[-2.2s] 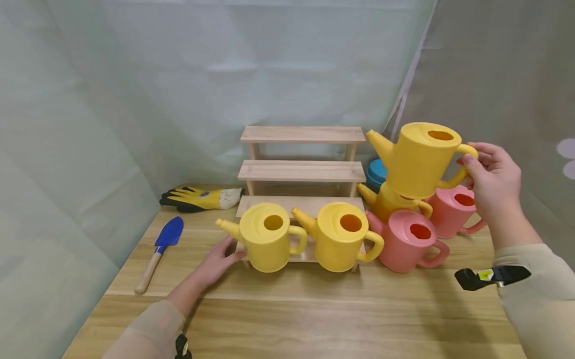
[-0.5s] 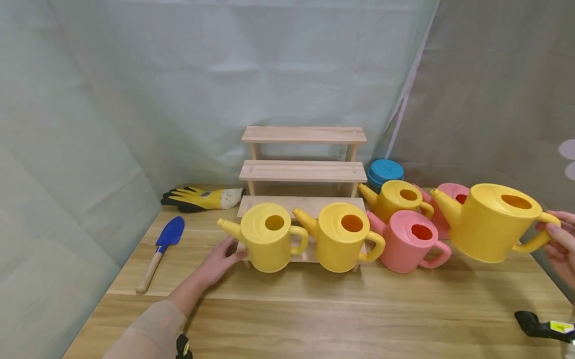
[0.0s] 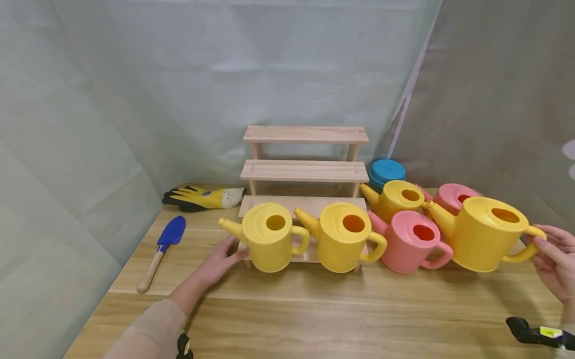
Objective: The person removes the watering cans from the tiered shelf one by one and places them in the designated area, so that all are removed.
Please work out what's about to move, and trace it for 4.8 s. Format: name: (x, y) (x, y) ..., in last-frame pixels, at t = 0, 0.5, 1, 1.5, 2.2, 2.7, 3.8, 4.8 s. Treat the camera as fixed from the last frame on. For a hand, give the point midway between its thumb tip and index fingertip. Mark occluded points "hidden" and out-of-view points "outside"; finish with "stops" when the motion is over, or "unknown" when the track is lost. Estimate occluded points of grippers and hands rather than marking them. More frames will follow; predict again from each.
yellow watering can: (485, 234) (477, 243) (473, 244) (474, 246) (477, 241) stops
right hand: (528, 233) (516, 246) (510, 253) (508, 256) (528, 243) (504, 216) (383, 222) (364, 241)

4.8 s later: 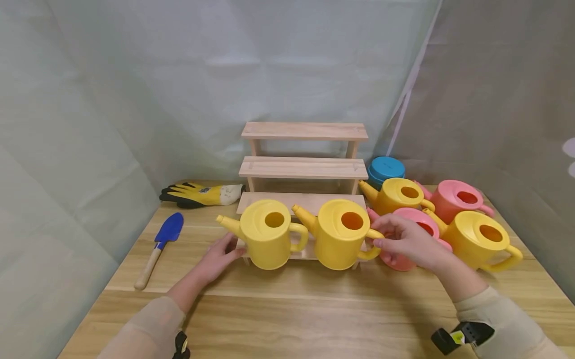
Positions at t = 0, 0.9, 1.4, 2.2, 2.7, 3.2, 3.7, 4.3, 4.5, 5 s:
yellow watering can: (341, 234) (354, 235) (377, 256) (403, 279) (411, 283) (412, 281) (414, 280) (412, 280) stops
right hand: (363, 239) (375, 230) (401, 246) (429, 266) (436, 278) (438, 287) (440, 287) (448, 279) (447, 270) (389, 242)

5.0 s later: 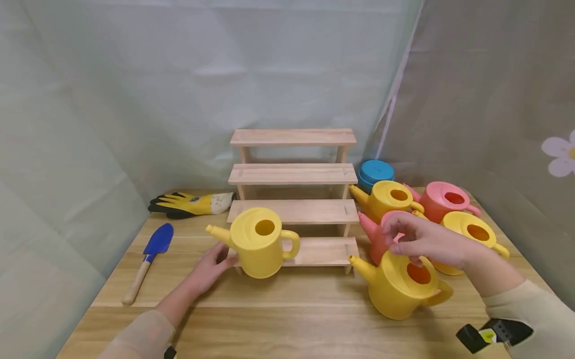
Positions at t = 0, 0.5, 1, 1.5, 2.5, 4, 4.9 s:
light yellow watering can: (258, 242) (258, 242) (258, 242) (257, 242) (260, 238) (388, 215) (457, 232)
right hand: (379, 245) (321, 247) (288, 236) (276, 240) (274, 232) (415, 201) (494, 216)

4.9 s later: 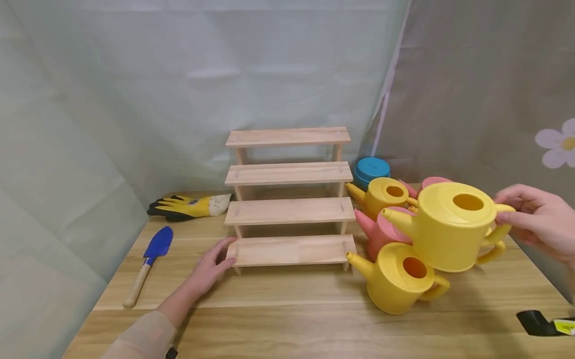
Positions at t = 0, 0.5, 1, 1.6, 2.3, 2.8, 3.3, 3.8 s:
light yellow watering can: (451, 226) (485, 239) (488, 256) (490, 274) (482, 281) (479, 281) stops
right hand: (486, 209) (524, 223) unknown

